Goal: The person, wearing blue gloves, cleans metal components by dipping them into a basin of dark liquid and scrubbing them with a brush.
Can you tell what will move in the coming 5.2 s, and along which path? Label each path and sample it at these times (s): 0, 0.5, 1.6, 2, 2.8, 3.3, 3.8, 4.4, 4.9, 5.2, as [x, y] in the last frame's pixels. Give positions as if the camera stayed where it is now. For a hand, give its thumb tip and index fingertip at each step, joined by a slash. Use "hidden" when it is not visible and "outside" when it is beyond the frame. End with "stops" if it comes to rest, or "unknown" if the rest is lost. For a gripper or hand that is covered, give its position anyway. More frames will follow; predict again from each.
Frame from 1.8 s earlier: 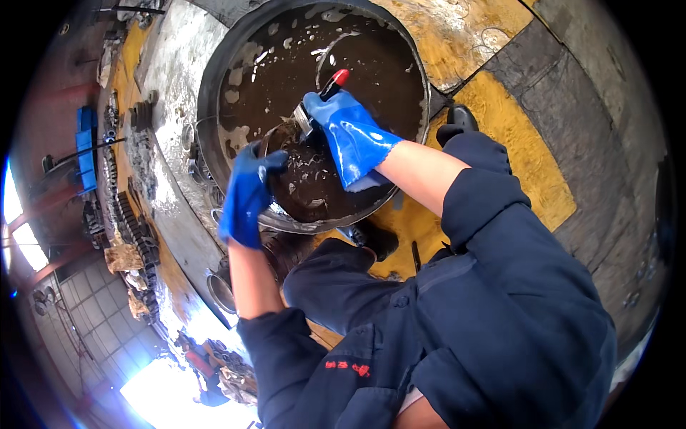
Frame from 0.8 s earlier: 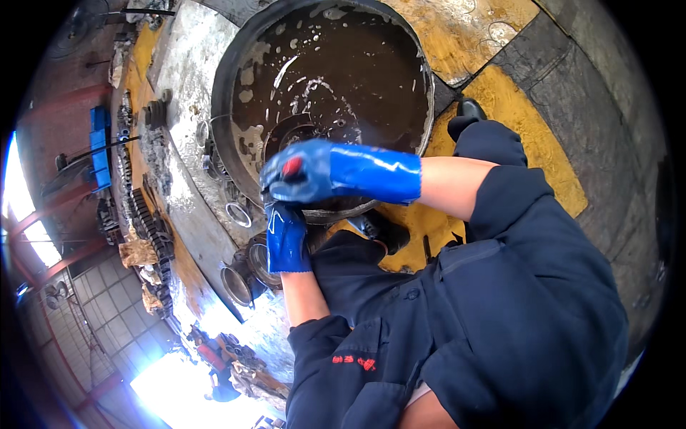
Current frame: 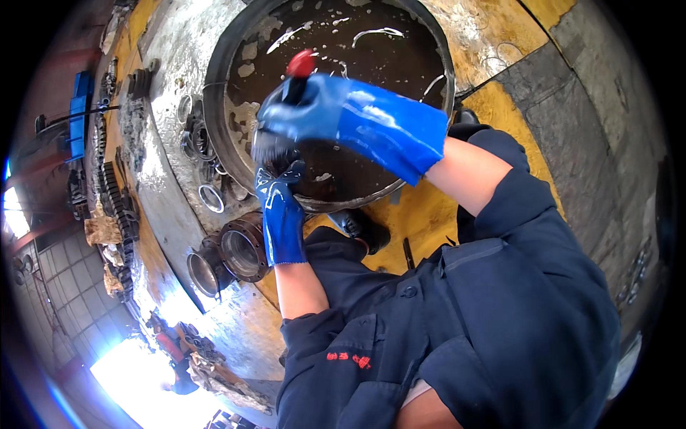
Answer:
paintbrush with red-tipped black handle: [286, 107] [295, 68] [312, 105] [321, 120] [336, 104] [350, 59] [344, 56] [324, 108] [330, 105] [333, 107]
thick metal ring: [295, 156] [314, 148] [297, 142] [301, 136] [302, 146] [311, 135] [309, 158] [299, 142] [305, 145] [307, 144]
left hand: [297, 171]/[285, 154] [309, 163]/[294, 148] [284, 155]/[279, 144] [283, 151]/[283, 153] [275, 148]/[285, 143] [289, 136]/[293, 131] [264, 128]/[276, 125] [264, 145]/[273, 134] [235, 170]/[248, 152] [297, 165]/[286, 135]
right hand: [268, 118]/[274, 122] [278, 71]/[297, 70] [307, 109]/[310, 101] [322, 128]/[318, 117] [323, 96]/[321, 104] [342, 59]/[351, 78] [337, 52]/[341, 67] [323, 114]/[324, 103] stops

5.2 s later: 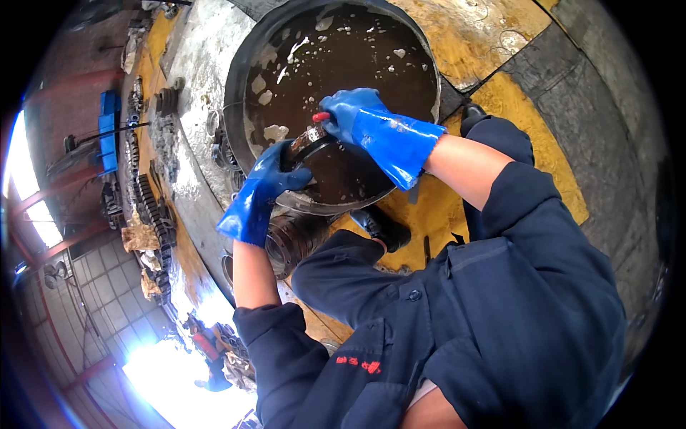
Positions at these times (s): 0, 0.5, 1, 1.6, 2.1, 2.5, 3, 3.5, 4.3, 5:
paintbrush with red-tipped black handle: [336, 118] [322, 91] [337, 80] [338, 108] [311, 135] [319, 142] [321, 141] [322, 138] stops
thick metal ring: [315, 153] [331, 153] [333, 155] [327, 161] [320, 178] [323, 180] [324, 177] [323, 176] stops
left hand: [307, 173]/[297, 146] [325, 165]/[319, 153] [331, 157]/[327, 144] [316, 155]/[311, 146] [321, 178]/[313, 167] [341, 192]/[329, 176] [341, 187]/[328, 178] [340, 180]/[325, 173] stops
right hand: [330, 124]/[330, 117] [308, 99]/[314, 103] [320, 85]/[330, 94] [336, 119]/[343, 112] [330, 149]/[326, 143] [338, 152]/[334, 147] [341, 153]/[337, 149] [339, 150]/[335, 147] [339, 150]/[336, 147] [334, 147]/[331, 142]

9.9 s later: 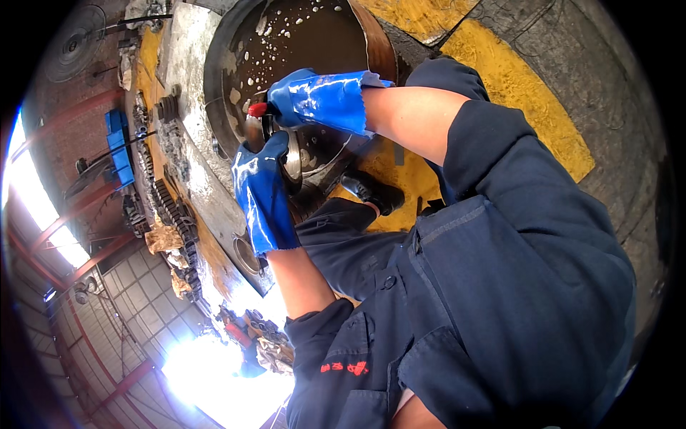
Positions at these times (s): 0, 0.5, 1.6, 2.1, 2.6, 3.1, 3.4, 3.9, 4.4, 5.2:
paintbrush with red-tipped black handle: [275, 108] [276, 109] [278, 107] [301, 101] [286, 146] [285, 133] [301, 118] [302, 119] [301, 118] [296, 27]
thick metal ring: [273, 142] [273, 142] [276, 140] [272, 134] [240, 183] [223, 230] [250, 230] [263, 231] [267, 230] [255, 230]
left hand: [281, 139]/[275, 137] [280, 139]/[274, 138] [283, 138]/[279, 141] [293, 147]/[283, 146] [249, 187]/[249, 171] [225, 233]/[224, 228] [266, 233]/[257, 235] [289, 224]/[280, 229] [295, 220]/[283, 224] [222, 193]/[223, 190]
right hand: [283, 119]/[285, 116] [284, 120]/[286, 116] [287, 118]/[287, 113] [303, 114]/[308, 105] [278, 146]/[273, 142] [278, 133]/[272, 133] [294, 120]/[287, 118] [297, 122]/[292, 119] [296, 123]/[291, 119] [281, 31]/[286, 32]

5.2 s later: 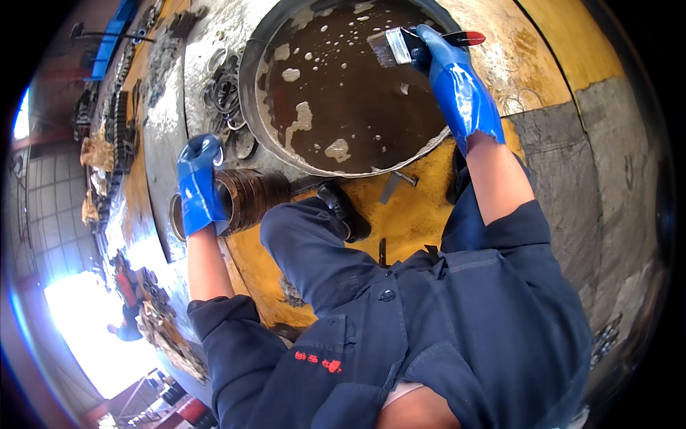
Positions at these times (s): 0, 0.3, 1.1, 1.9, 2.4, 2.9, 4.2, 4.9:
paintbrush with red-tipped black handle: [420, 44] [434, 38] [459, 34] [456, 30] [454, 31] [455, 33] [382, 79] [295, 99]
left hand: [214, 141]/[214, 139] [329, 99]/[307, 89] [361, 56]/[354, 54] [375, 85]/[359, 70] [356, 80]/[362, 81] [342, 82]/[346, 81] [283, 125]/[270, 122] [298, 141]/[290, 122]
right hand: [408, 37]/[406, 39] [434, 32]/[428, 36] [455, 27]/[446, 32] [453, 24]/[443, 32] [450, 23]/[438, 31] [456, 24]/[443, 33] [376, 78]/[376, 80] [284, 100]/[283, 102]

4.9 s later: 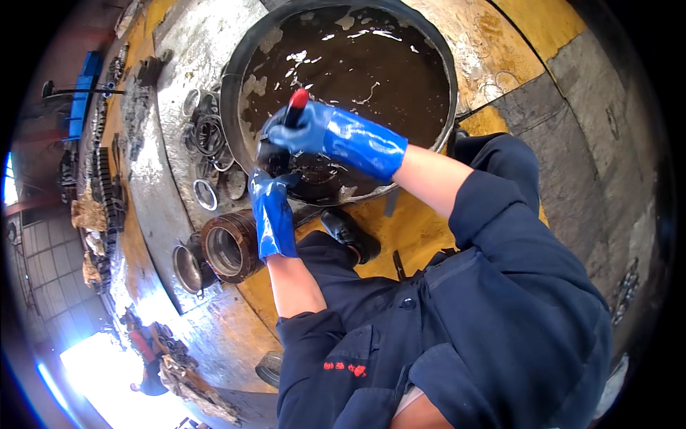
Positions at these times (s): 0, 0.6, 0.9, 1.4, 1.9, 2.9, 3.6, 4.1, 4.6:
paintbrush with red-tipped black handle: [284, 131] [350, 97] [313, 103] [338, 87] [306, 96] [314, 165] [317, 145] [323, 131] [321, 145]
thick metal ring: [300, 163] [309, 138] [307, 145] [303, 141] [302, 147] [298, 150] [303, 149] stops
left hand: [295, 174]/[281, 156] [304, 163]/[281, 144] [298, 162]/[285, 141] [295, 163]/[282, 143] [295, 163]/[280, 140] [247, 146]/[263, 145] [269, 145]/[267, 135] [267, 141]/[270, 141] [265, 140]/[271, 139]
right hand: [273, 134]/[271, 136] [341, 96]/[349, 103] [306, 104]/[306, 122] [326, 84]/[328, 93] [301, 88]/[303, 100] [308, 172]/[309, 168] [309, 141]/[312, 154] [331, 138]/[320, 126] [303, 148]/[297, 132]

